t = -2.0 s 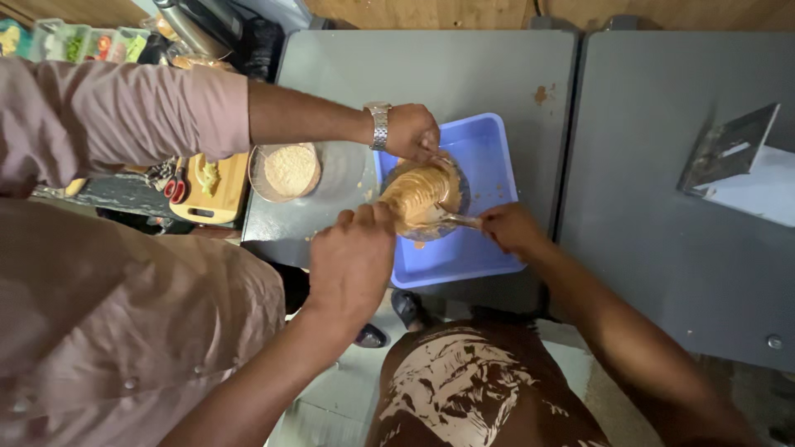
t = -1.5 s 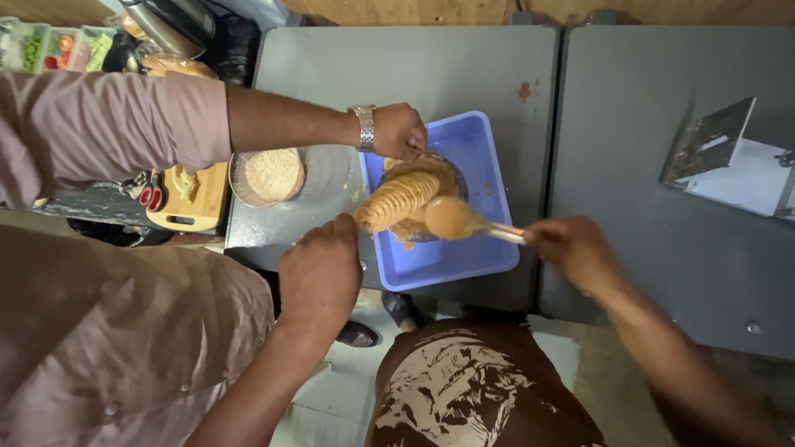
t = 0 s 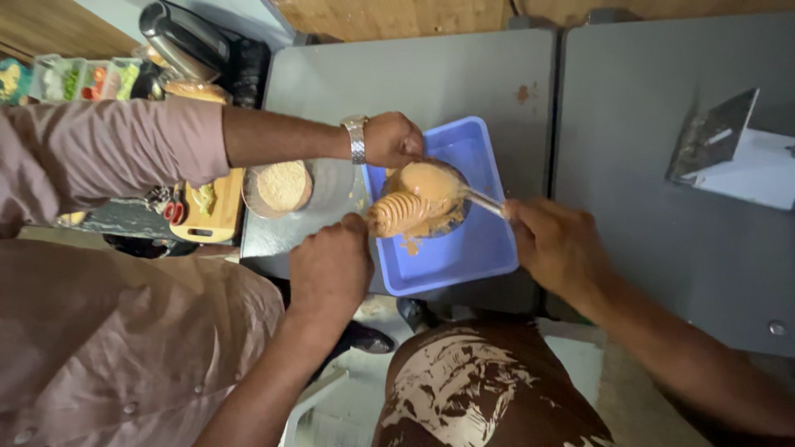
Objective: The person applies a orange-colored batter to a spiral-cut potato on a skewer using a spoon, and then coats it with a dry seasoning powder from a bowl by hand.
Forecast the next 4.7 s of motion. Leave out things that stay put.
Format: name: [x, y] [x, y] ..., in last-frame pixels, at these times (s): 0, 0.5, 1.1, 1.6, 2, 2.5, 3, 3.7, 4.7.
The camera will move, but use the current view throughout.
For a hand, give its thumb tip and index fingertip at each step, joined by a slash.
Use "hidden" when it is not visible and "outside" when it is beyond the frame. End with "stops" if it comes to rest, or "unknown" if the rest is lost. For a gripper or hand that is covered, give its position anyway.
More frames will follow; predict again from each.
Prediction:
spiral-cut potato on a skewer: [405, 211] [400, 206] [394, 196] [390, 203] [393, 210] [395, 216] [397, 216] [378, 201] [375, 201]
metal spoon: [462, 191] [478, 223] [439, 213] [448, 228] [477, 201] [450, 189] [459, 196] [442, 200] [473, 210]
glass bowl of orange batter: [427, 199] [427, 199] [427, 199] [427, 199] [427, 199] [427, 199] [427, 199] [427, 199] [403, 209]
left hand: [352, 242]/[352, 242] [351, 236]/[351, 239] [350, 237]/[353, 240] [338, 248]/[340, 245] [347, 251]/[346, 251] [356, 243]/[351, 252] [353, 251]/[351, 253] [333, 236]/[329, 244] [326, 234]/[323, 240]
right hand: [517, 222]/[508, 207] [541, 250]/[523, 229] [478, 229]/[472, 219] [482, 229]/[484, 235] [526, 218]/[527, 211] [503, 228]/[497, 214] [504, 230]/[496, 214] [471, 217]/[462, 207] [527, 225]/[517, 217]

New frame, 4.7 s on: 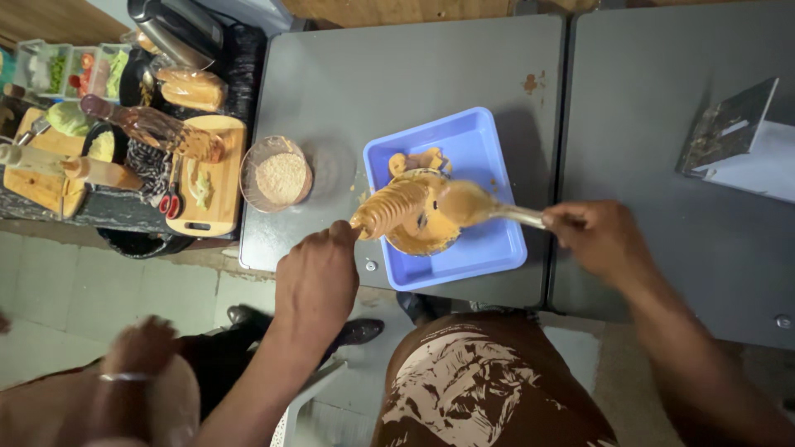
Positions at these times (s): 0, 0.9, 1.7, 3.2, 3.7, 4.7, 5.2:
spiral-cut potato on a skewer: [393, 206] [407, 220] [399, 225] [406, 260] [410, 257] [415, 239] [418, 230]
metal spoon: [493, 210] [447, 198] [474, 231] [515, 238] [465, 233] [499, 220] [502, 244]
glass bowl of orange batter: [422, 215] [432, 214] [440, 224] stops
left hand: [343, 241]/[340, 247] [354, 250]/[357, 248] [343, 256]/[348, 255] [344, 307]/[352, 297] [357, 300]/[360, 297] [367, 277]/[367, 281] [371, 268]/[367, 278]
right hand: [551, 226]/[539, 217] [507, 235]/[500, 216] [504, 241]/[499, 242] [562, 256]/[560, 250] [532, 277]/[519, 260] [539, 241]/[533, 238] [534, 248]/[537, 244]

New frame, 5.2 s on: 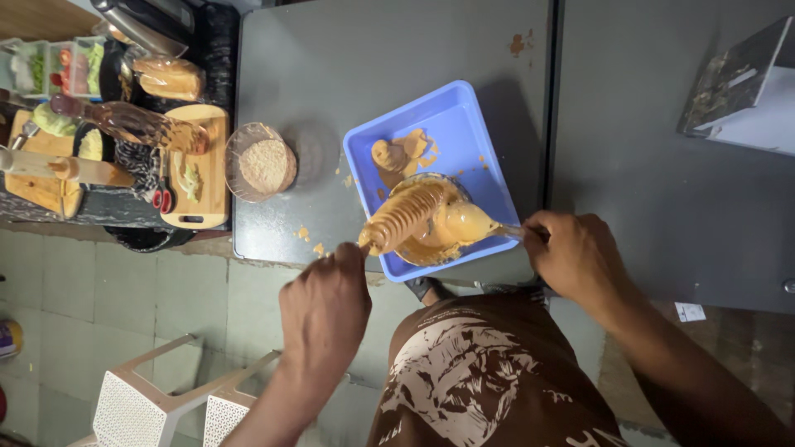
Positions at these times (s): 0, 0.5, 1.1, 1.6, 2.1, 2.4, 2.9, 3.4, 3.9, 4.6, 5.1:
spiral-cut potato on a skewer: [401, 217] [401, 216] [399, 222] [389, 222] [390, 211] [397, 215] [411, 206] [396, 212] [386, 222] [375, 233] [376, 229]
metal spoon: [492, 227] [474, 220] [472, 224] [471, 215] [475, 214] [478, 215] [478, 212] [475, 207] [475, 200] [468, 187] [474, 171]
left hand: [353, 259]/[349, 270] [343, 273]/[350, 276] [353, 279]/[362, 296] [351, 282]/[362, 301] [351, 280]/[356, 298] [348, 287]/[355, 301] [366, 284]/[376, 295] [350, 293]/[355, 287] [324, 309]/[333, 284] [308, 322]/[312, 284] [304, 319]/[308, 280]
right hand: [525, 230]/[528, 226] [507, 227]/[511, 223] [502, 231]/[503, 229] [513, 224]/[508, 217] [518, 223]/[512, 221] [526, 224]/[516, 218] [516, 218]/[515, 214] [515, 216]/[513, 204] [513, 206]/[509, 197] [494, 196]/[495, 191] [519, 172]/[504, 164]

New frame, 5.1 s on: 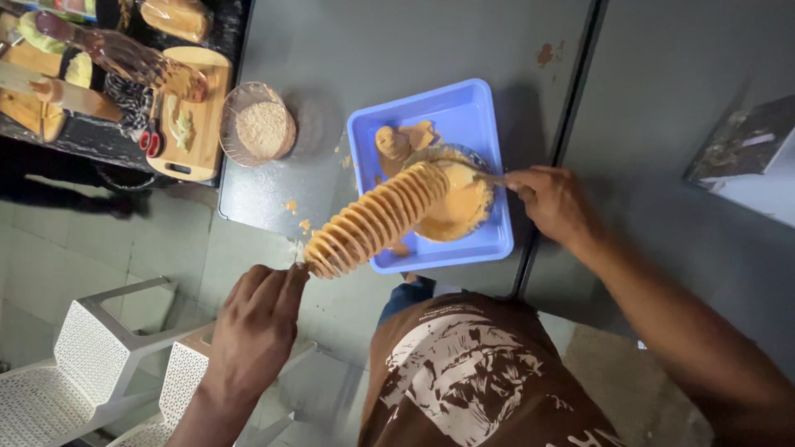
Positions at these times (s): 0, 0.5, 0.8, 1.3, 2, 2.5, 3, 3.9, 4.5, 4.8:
spiral-cut potato on a skewer: [376, 220] [372, 226] [376, 227] [378, 230] [387, 227] [389, 230] [387, 233] [386, 248] [388, 238] [391, 242]
metal spoon: [477, 176] [474, 242] [507, 243] [502, 221] [500, 208] [490, 205] [554, 216] [487, 254] [533, 250] [512, 216]
glass bowl of orange batter: [447, 194] [450, 236] [454, 233] [454, 233] [454, 233] [454, 233] [454, 233] [454, 249] stops
left hand: [287, 302]/[299, 262] [271, 305]/[289, 264] [278, 297]/[294, 261] [284, 290]/[302, 261] [293, 280]/[308, 257] [295, 283]/[309, 257] [279, 293]/[301, 264] [267, 317]/[292, 278] [283, 291]/[305, 260] [286, 291]/[314, 256]
right hand: [521, 185]/[508, 175] [515, 231]/[512, 228] [569, 256]/[562, 249] [569, 264]/[564, 243] [564, 266]/[563, 246] [544, 264]/[546, 248] [624, 257]/[620, 243] [529, 258]/[524, 256] [609, 291]/[599, 275] [581, 260]/[577, 242]

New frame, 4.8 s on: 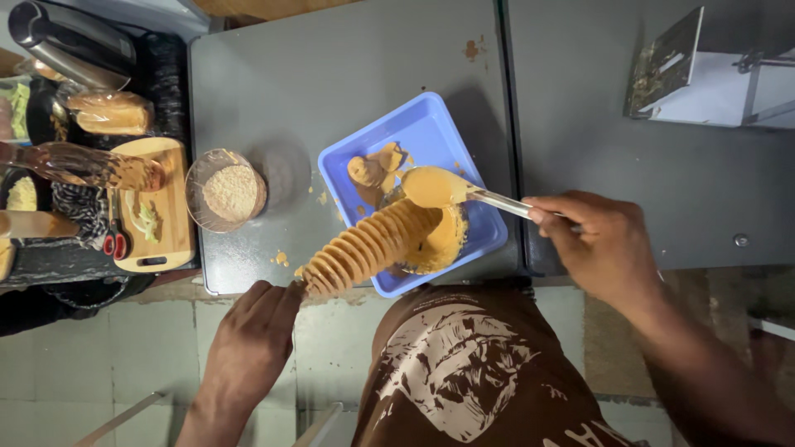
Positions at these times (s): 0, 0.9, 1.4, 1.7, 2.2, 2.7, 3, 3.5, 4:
spiral-cut potato on a skewer: [368, 248] [371, 251] [371, 253] [373, 249] [389, 231] [384, 228] [374, 230] [359, 260] [357, 257]
metal spoon: [470, 194] [452, 200] [455, 202] [479, 194] [484, 204] [475, 213] [470, 206] [441, 218] [459, 238]
left hand: [280, 322]/[298, 280] [281, 325]/[297, 286] [286, 327]/[301, 286] [294, 311]/[306, 276] [316, 234]/[321, 234] [318, 228]/[320, 228] [305, 241]/[303, 247] [289, 276]/[294, 274] [280, 277]/[286, 274]
right hand: [541, 214]/[533, 200] [522, 235]/[506, 220] [523, 234]/[507, 221] [533, 214]/[529, 202] [543, 220]/[538, 218] [532, 222]/[525, 221] [522, 210]/[516, 204] [473, 214]/[464, 210] [509, 228]/[504, 228]

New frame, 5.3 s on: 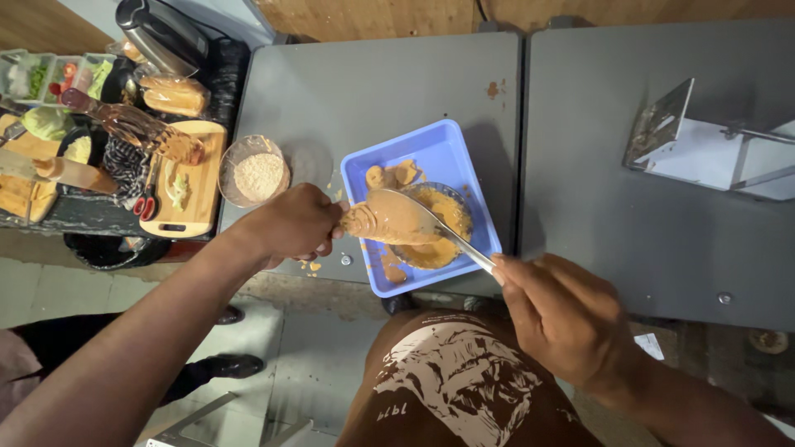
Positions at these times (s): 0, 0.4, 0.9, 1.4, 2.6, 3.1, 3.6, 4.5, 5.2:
spiral-cut potato on a skewer: [384, 223] [384, 223] [379, 222] [386, 226] [361, 222] [354, 230] [362, 236] [452, 216] [466, 225]
metal spoon: [437, 226] [442, 219] [449, 204] [436, 201] [456, 202] [456, 200] [486, 208] hidden hidden
left hand: [338, 212]/[331, 237] [340, 206]/[321, 242] [338, 217]/[315, 244] [336, 233]/[337, 231] [269, 258]/[284, 250] [264, 278]/[283, 259] [270, 294]/[288, 269] [382, 285]/[389, 289] [386, 265]/[396, 258]
right hand: [501, 274]/[499, 257] [506, 268]/[501, 249] [500, 232]/[491, 219] [471, 219]/[461, 208] [483, 198]/[480, 196] [499, 194]/[495, 195] [511, 203]/[505, 203] [496, 213]/[488, 209] [511, 201]/[499, 191]

